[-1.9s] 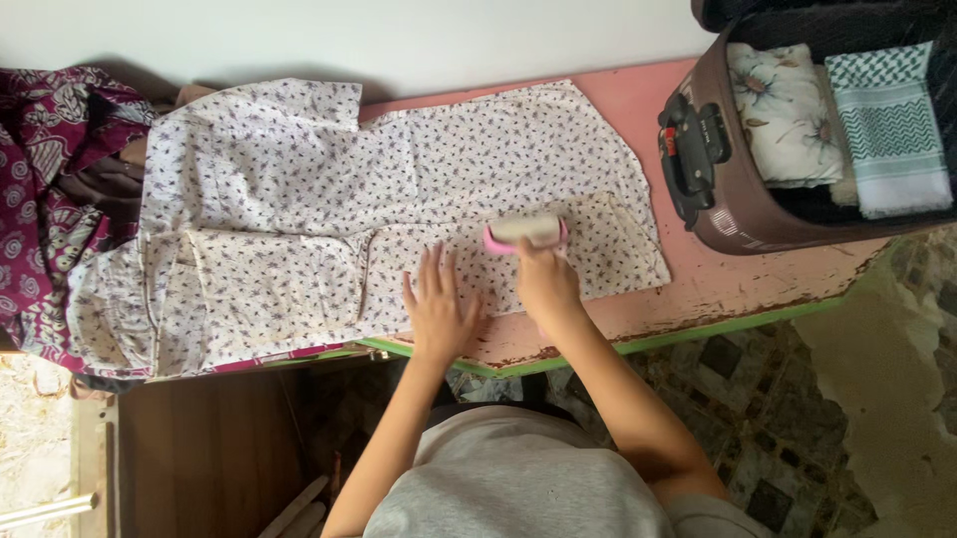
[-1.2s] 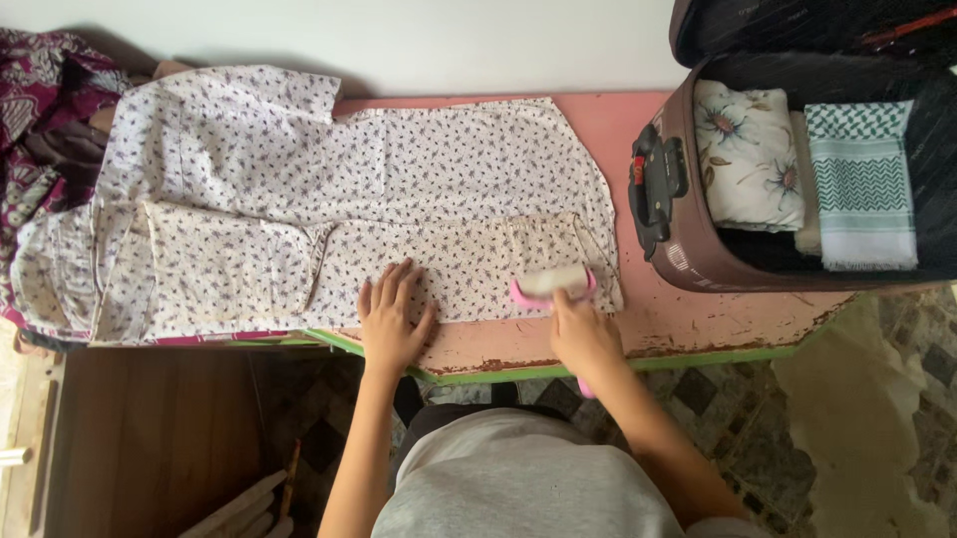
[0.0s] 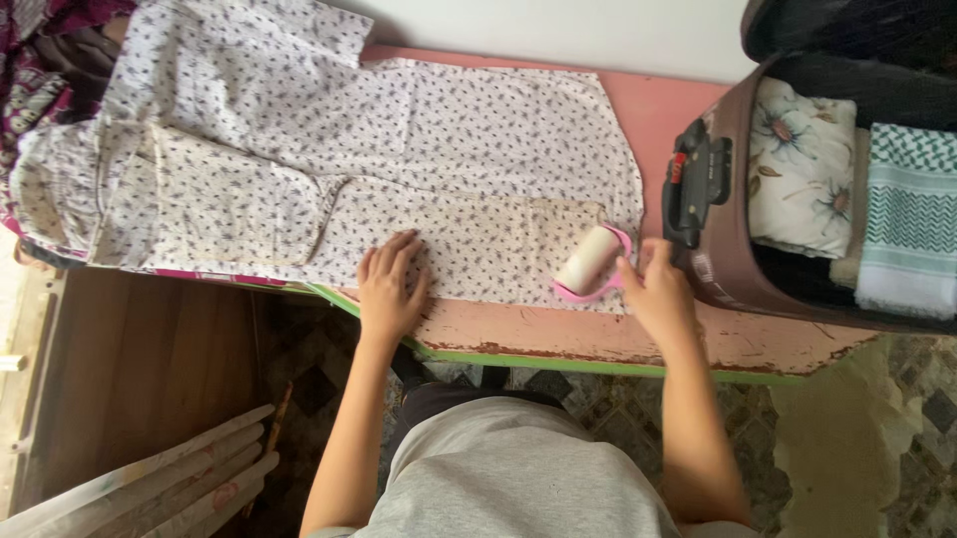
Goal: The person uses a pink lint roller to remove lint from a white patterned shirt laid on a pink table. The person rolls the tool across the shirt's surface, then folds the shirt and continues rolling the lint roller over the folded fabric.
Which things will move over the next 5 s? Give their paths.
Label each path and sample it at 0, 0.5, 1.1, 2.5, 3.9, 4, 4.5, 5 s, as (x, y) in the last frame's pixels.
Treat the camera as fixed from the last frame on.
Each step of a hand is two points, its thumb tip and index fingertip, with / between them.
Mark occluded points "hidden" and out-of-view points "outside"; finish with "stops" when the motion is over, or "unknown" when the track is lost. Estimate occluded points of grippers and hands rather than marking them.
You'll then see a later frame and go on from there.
pink lint roller: (592, 262) (415, 231) (470, 239) (252, 173) (423, 187) (428, 182) (428, 47) (459, 134)
left hand: (424, 267)/(415, 241) (392, 279)/(382, 251) (236, 198)/(213, 173) (193, 198)/(179, 168) (390, 135)/(401, 105) (389, 131)/(399, 97) (388, 135)/(386, 92) (388, 134)/(385, 90)
right hand: (621, 260)/(634, 257) (436, 229)/(455, 245) (490, 235)/(501, 258) (268, 184)/(293, 196) (426, 220)/(432, 198) (427, 213)/(436, 190) (423, 74)/(435, 50) (454, 157)/(469, 136)

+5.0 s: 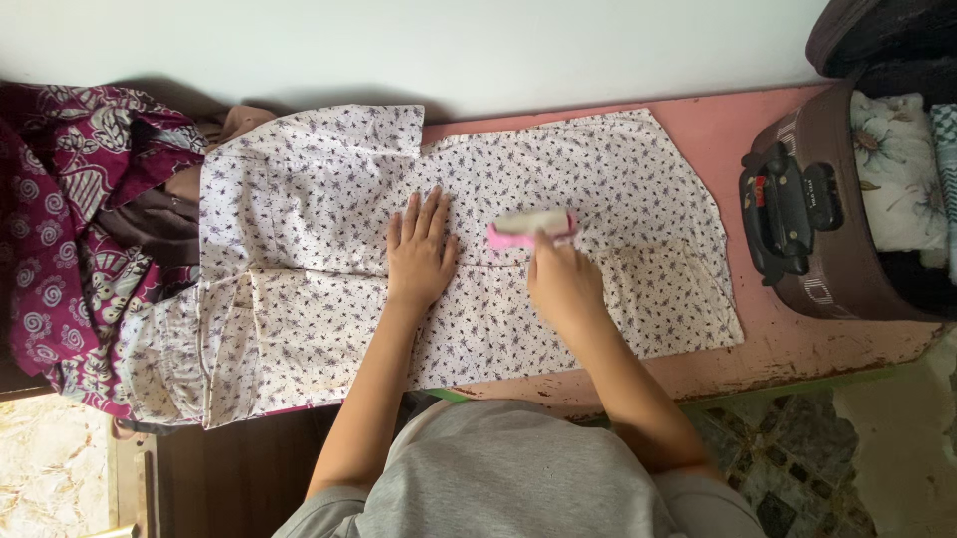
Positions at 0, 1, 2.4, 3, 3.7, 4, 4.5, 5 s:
pink lint roller: (532, 229) (567, 170) (631, 242) (663, 142) (645, 172) (638, 160) (662, 264) (565, 220)
left hand: (454, 237)/(443, 194) (453, 240)/(444, 200) (450, 241)/(443, 199) (443, 241)/(435, 204) (459, 235)/(430, 198) (460, 234)/(430, 198) (460, 236)/(436, 200) (394, 247)/(378, 212)
right hand: (533, 254)/(541, 227) (567, 200)/(578, 179) (638, 268)/(642, 248) (664, 165)/(667, 150) (645, 209)/(653, 178) (635, 202)/(647, 167) (685, 306)/(689, 260) (597, 226)/(607, 237)

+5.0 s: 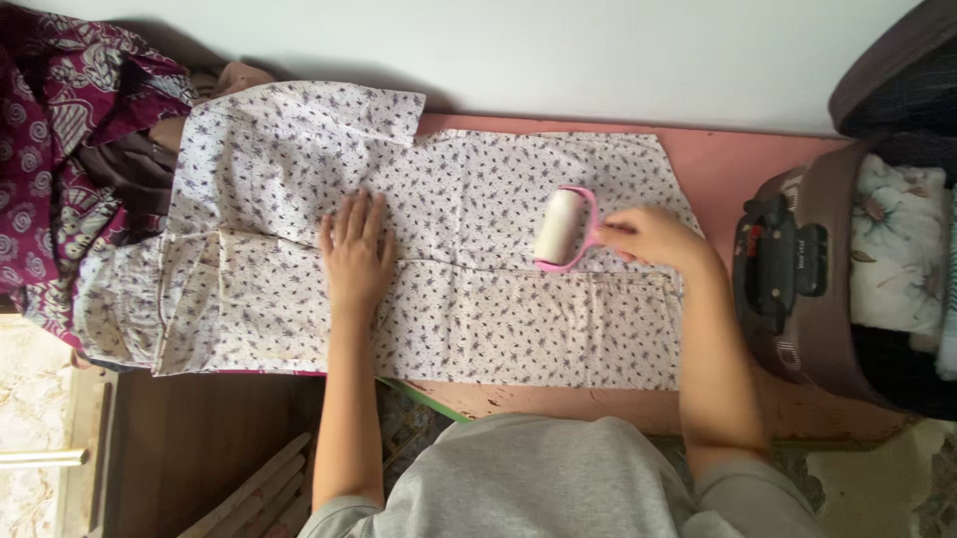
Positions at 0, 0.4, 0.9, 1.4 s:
pink lint roller: (564, 229) (404, 216) (676, 230) (396, 245)
right hand: (594, 239)/(604, 252) (433, 216)/(446, 227) (684, 227)/(704, 224) (421, 237)/(445, 247)

